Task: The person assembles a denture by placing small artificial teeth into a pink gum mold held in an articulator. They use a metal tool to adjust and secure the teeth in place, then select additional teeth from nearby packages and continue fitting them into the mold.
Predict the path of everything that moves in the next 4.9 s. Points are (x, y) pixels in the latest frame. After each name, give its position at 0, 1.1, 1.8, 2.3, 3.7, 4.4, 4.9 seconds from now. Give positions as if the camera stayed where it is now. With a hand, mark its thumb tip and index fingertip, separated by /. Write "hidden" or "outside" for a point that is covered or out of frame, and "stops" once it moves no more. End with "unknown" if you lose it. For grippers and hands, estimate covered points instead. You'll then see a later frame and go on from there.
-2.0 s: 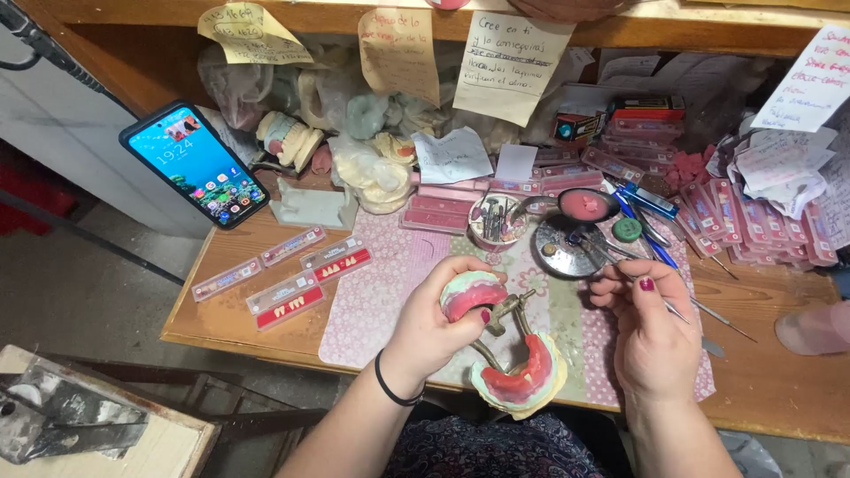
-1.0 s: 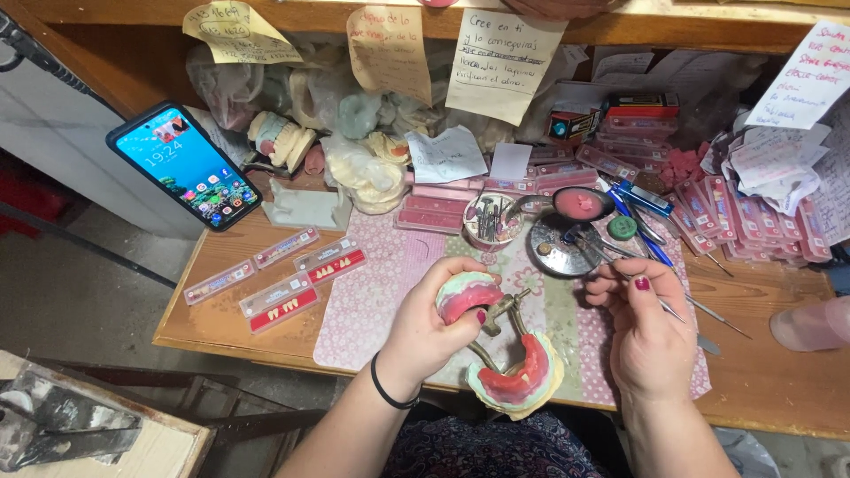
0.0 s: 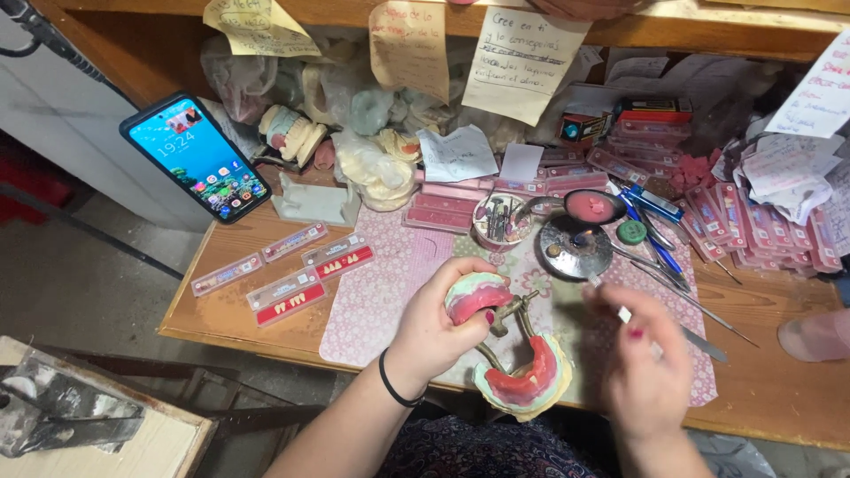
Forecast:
thin metal wax carving tool: (624, 313) (507, 335) (512, 335) (678, 249) (646, 303) stops
right hand: (631, 325)/(606, 296) (533, 398)/(508, 360) (549, 398)/(516, 353) (694, 247)/(673, 233) (555, 348)/(552, 333) (572, 348)/(563, 327) (577, 341)/(583, 333)

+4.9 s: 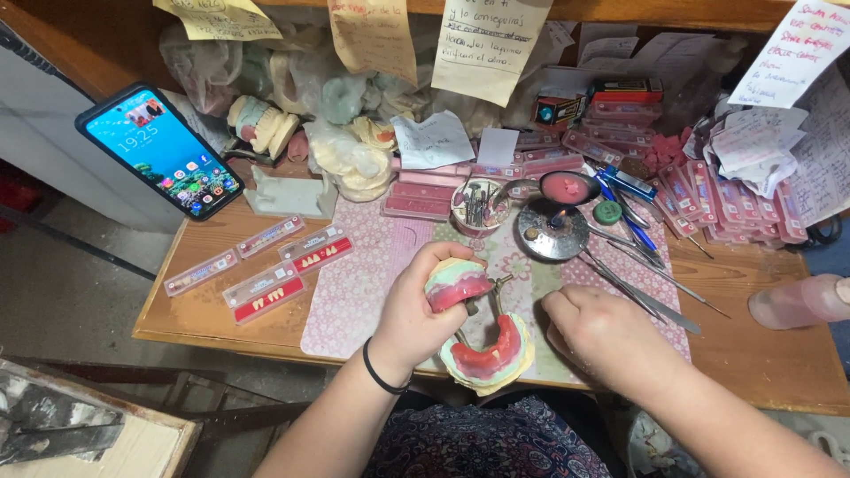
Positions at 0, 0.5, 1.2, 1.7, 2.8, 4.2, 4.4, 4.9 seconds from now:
articulator with pink wax denture molds: (478, 321) (477, 319) (476, 323) (467, 322) (471, 345) stops
small artificial tooth: hidden hidden hidden (469, 296) (480, 343) (492, 338) (492, 337) (485, 335)
left hand: (456, 308)/(470, 258) (455, 306)/(468, 256) (468, 306)/(472, 261) (475, 306)/(470, 260) (491, 337)/(491, 289) (495, 326)/(503, 293) (498, 329)/(503, 292) (500, 332)/(500, 290)
right hand: (554, 323)/(559, 314) (554, 320)/(545, 303) (513, 309)/(514, 296) (476, 318)/(467, 304) (496, 368)/(495, 348) (497, 355)/(498, 350) (497, 352)/(509, 354) (494, 353)/(498, 345)

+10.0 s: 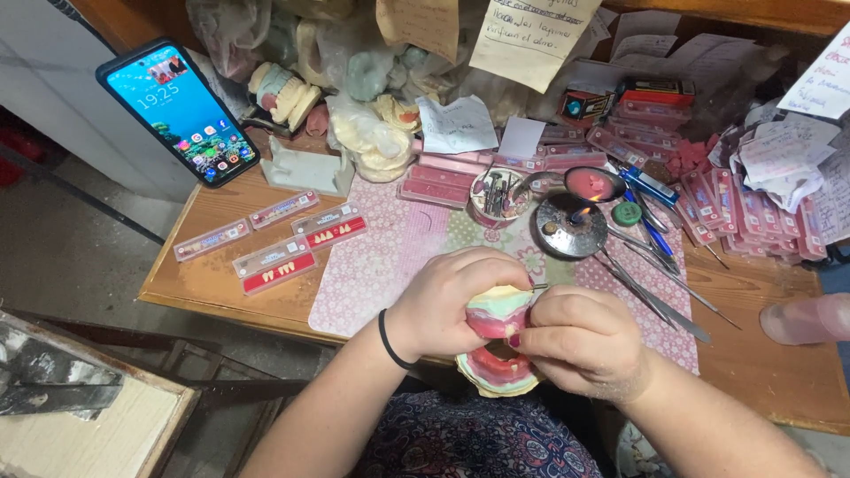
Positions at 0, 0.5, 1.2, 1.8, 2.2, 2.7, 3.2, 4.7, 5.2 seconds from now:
articulator with pink wax denture molds: (498, 339) (498, 337) (498, 338) (498, 334) (509, 326) (517, 340) (524, 343) (516, 326) (514, 313)
small artificial tooth: (510, 329) (510, 327) (510, 333) (511, 324) (525, 310) (533, 343) (536, 347) (531, 312) (533, 280)
left hand: (521, 328)/(526, 288) (520, 322)/(525, 286) (522, 327)/(526, 288) (516, 319)/(522, 285) (517, 334)/(531, 264) (516, 343)/(539, 289) (521, 345)/(547, 296) (514, 304)/(535, 269) (522, 309)/(534, 238)
right hand: (524, 351)/(513, 342) (524, 350)/(513, 340) (525, 352)/(517, 343) (523, 344)/(516, 333) (536, 418)/(544, 279) (521, 399)/(545, 303) (521, 396)/(550, 307) (520, 391)/(548, 363) (542, 292)/(541, 288)

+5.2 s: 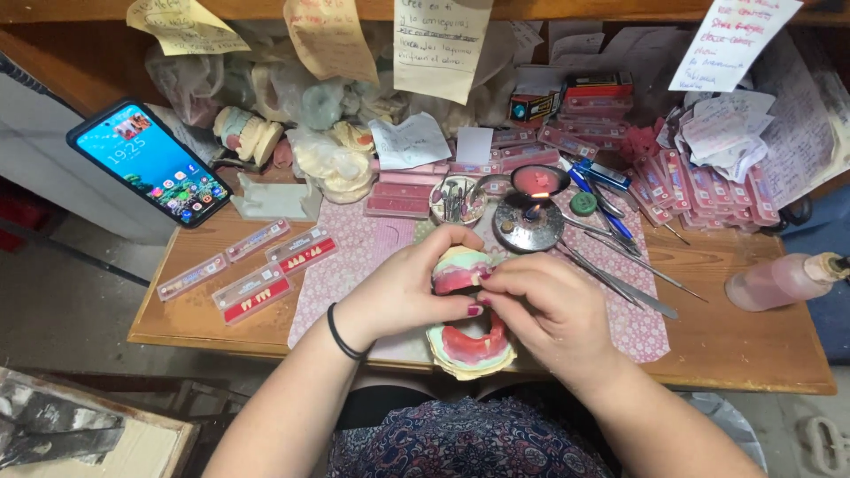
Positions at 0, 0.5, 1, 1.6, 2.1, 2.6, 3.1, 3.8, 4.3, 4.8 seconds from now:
articulator with pink wax denture molds: (467, 313) (465, 313) (464, 313) (462, 304) (474, 293) stops
thin metal wax carving tool: (600, 278) (600, 278) (600, 278) (600, 278) (583, 269) (609, 259) (618, 256) (619, 254) (618, 254) (620, 244)
left hand: (474, 308)/(480, 240) (467, 294)/(483, 244) (462, 294)/(481, 243) (464, 279)/(469, 232) (471, 276)/(457, 228) (464, 288)/(457, 236) (466, 297)/(464, 230) (459, 290)/(461, 235) stops
right hand: (488, 290)/(485, 286) (477, 281)/(473, 278) (478, 278)/(474, 272) (558, 301)/(545, 294) (604, 291)/(593, 287) (586, 255)/(583, 229) (596, 244)/(577, 226) (603, 244)/(586, 228) (602, 244)/(584, 230) (602, 236)/(584, 221)

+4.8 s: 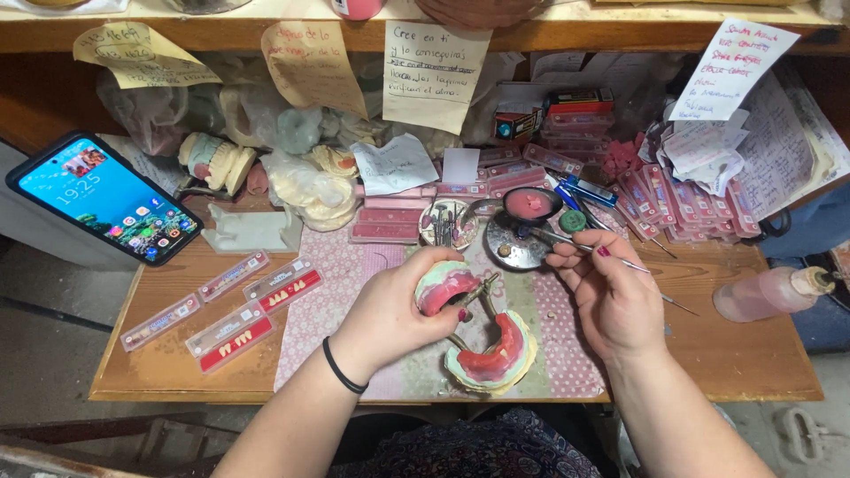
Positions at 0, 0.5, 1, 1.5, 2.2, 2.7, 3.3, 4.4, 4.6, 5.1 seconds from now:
thin metal wax carving tool: (616, 260) (620, 261) (625, 261) (617, 253) (614, 252) (616, 251) (606, 256) (489, 345) (489, 345) (600, 247)
right hand: (598, 253)/(579, 237) (605, 253)/(585, 238) (619, 251)/(592, 239) (614, 244)/(591, 229) (612, 244)/(591, 229) (617, 243)/(595, 228) (608, 246)/(588, 232) (524, 358)/(504, 339) (524, 356)/(503, 338) (615, 244)/(598, 232)

